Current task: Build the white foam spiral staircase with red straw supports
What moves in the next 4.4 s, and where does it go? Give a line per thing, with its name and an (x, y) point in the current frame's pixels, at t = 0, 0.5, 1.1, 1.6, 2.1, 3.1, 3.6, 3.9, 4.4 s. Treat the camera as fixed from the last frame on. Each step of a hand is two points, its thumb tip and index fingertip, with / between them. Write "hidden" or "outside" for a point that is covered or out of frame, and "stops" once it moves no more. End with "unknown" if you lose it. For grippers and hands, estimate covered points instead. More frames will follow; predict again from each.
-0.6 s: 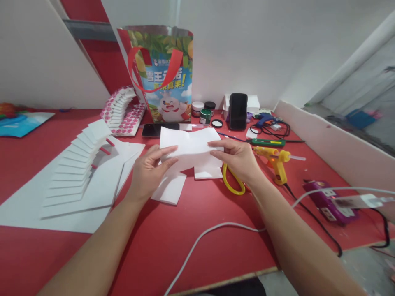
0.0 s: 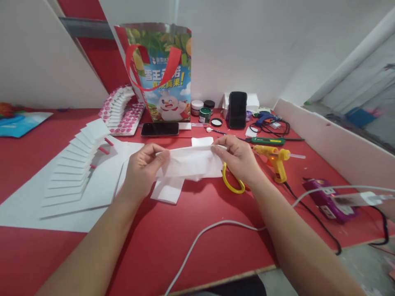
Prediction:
scissors with yellow and red handles: (232, 177) (232, 177) (232, 177) (232, 177) (232, 177) (232, 177) (229, 160) (233, 156) (219, 169)
white tissue sheet: (191, 162) (196, 164) (191, 161) (196, 160) (200, 166) (194, 172) (181, 154) (176, 152) (173, 146)
left hand: (170, 151)/(166, 157) (178, 158)/(177, 156) (179, 158)/(178, 158) (183, 165)/(182, 164) (177, 172)/(183, 169) (194, 175)/(186, 179) (183, 157)/(178, 162) (179, 153)/(175, 158) (174, 148)/(172, 154)
right hand: (213, 147)/(212, 149) (213, 151)/(209, 151) (209, 155)/(208, 149) (215, 159)/(213, 154) (225, 159)/(221, 159) (226, 156)/(224, 156) (230, 167)/(237, 153) (233, 159)/(236, 151) (209, 187)/(211, 167)

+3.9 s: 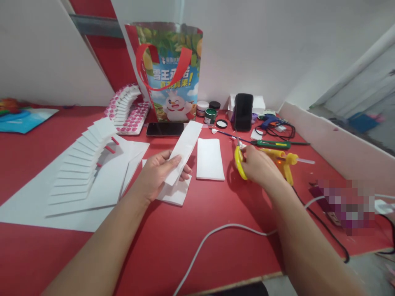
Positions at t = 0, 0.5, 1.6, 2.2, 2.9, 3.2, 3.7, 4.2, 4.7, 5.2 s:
scissors with yellow and red handles: (239, 159) (228, 173) (226, 178) (226, 178) (242, 169) (247, 166) (244, 170) (247, 191) stops
white tissue sheet: (183, 153) (180, 147) (190, 155) (186, 162) (179, 164) (169, 159) (169, 159) (169, 159) (169, 159) hidden
white tissue sheet: hidden hidden hidden hidden hidden (216, 167) (216, 167) (204, 156) (215, 152) (191, 158)
left hand: (188, 156)/(183, 160) (183, 150)/(180, 156) (193, 159)/(191, 164) (193, 161)/(190, 167) (194, 164)/(187, 149) (205, 184)/(205, 185) (203, 175)/(202, 175) (188, 165)/(191, 158) (215, 171)/(203, 146) (180, 143)/(185, 132)
right hand: (239, 162)/(242, 154) (218, 191)/(219, 170) (215, 191)/(215, 177) (212, 190)/(215, 177) unknown

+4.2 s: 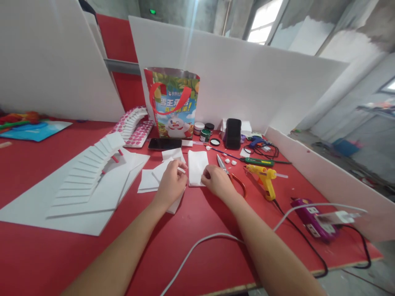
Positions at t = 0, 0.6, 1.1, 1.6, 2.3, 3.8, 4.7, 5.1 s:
white tissue sheet: (197, 168) (205, 163) (185, 167) (197, 187) (196, 163) (200, 173) stops
left hand: (183, 175)/(186, 168) (205, 179)/(196, 159) (177, 155)/(182, 147) (189, 170)/(190, 169) (186, 165)/(177, 145) (182, 161)/(177, 167) (189, 168)/(178, 154) (190, 169)/(186, 164)
right hand: (206, 177)/(204, 179) (219, 154)/(220, 160) (210, 160)/(208, 158) (211, 161)/(208, 162) (210, 161)/(219, 144) (217, 154)/(220, 161) (211, 171)/(211, 165) (214, 173)/(210, 169)

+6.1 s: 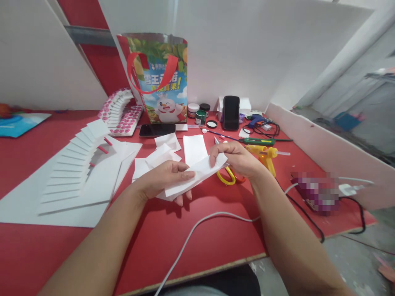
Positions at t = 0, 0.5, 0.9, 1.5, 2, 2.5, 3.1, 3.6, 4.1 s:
scissors with yellow and red handles: (226, 172) (224, 162) (217, 158) (226, 163) (216, 166) (216, 167) (216, 167) (226, 159) (225, 161)
white tissue sheet: (196, 174) (186, 151) (181, 151) (176, 143) (188, 153) (188, 154) (181, 165) (126, 150) (125, 151)
left hand: (199, 175)/(194, 182) (190, 157)/(185, 163) (187, 155)/(183, 161) (182, 147)/(178, 152) (194, 156)/(191, 161) (194, 157)/(191, 162) (193, 158)/(189, 164) (167, 139)/(153, 124) (190, 168)/(188, 170)
right hand: (216, 162)/(213, 166) (227, 165)/(229, 153) (222, 161)/(225, 152) (220, 175)/(217, 165) (209, 183)/(210, 169) (207, 182)/(210, 170) (206, 181)/(211, 171) (218, 158)/(226, 156) (227, 161)/(232, 158)

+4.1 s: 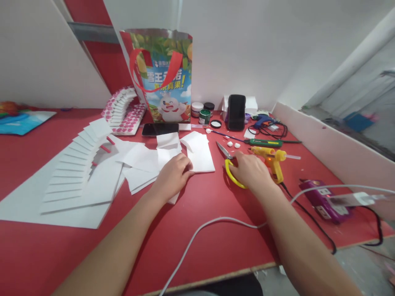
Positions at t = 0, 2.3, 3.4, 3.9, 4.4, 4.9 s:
scissors with yellow and red handles: (230, 164) (235, 181) stops
white tissue sheet: (201, 158) (192, 155) (194, 141) (193, 143) (197, 151) (199, 156)
left hand: (193, 170)/(191, 172) (183, 151)/(176, 139) (180, 151)/(179, 143) (177, 149)/(176, 140) (176, 149)/(177, 150) (176, 151)/(178, 149)

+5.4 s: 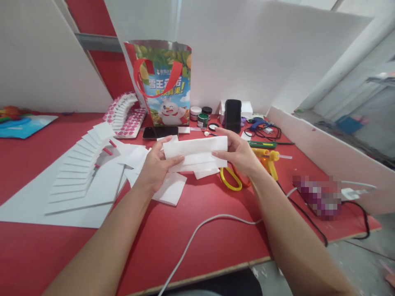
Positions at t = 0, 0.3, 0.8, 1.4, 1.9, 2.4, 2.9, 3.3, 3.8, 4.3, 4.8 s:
scissors with yellow and red handles: (230, 176) (230, 176) (230, 176) (230, 176) (230, 176) (230, 176) (229, 166) (228, 162) (230, 166) (222, 170) (221, 169)
white tissue sheet: (196, 154) (198, 158) (201, 157) (205, 165) (203, 166) (202, 162) (195, 155) (189, 144) (185, 139) (194, 149) (195, 149)
left hand: (186, 157)/(176, 143) (190, 158)/(187, 154) (189, 161)/(190, 156) (188, 165)/(189, 174) (197, 179)/(196, 174) (189, 184)/(198, 177) (197, 161)/(194, 169) (191, 153)/(191, 160) (189, 149)/(188, 154) (200, 155)/(198, 163) (199, 156)/(197, 163)
right hand: (212, 155)/(213, 133) (213, 156)/(211, 149) (218, 157)/(216, 152) (228, 149)/(223, 158) (215, 154)/(217, 151) (216, 150)/(217, 147) (230, 166)/(230, 157) (229, 166)/(231, 159) (223, 176)/(222, 167) (213, 184)/(214, 173) (210, 182)/(214, 172)

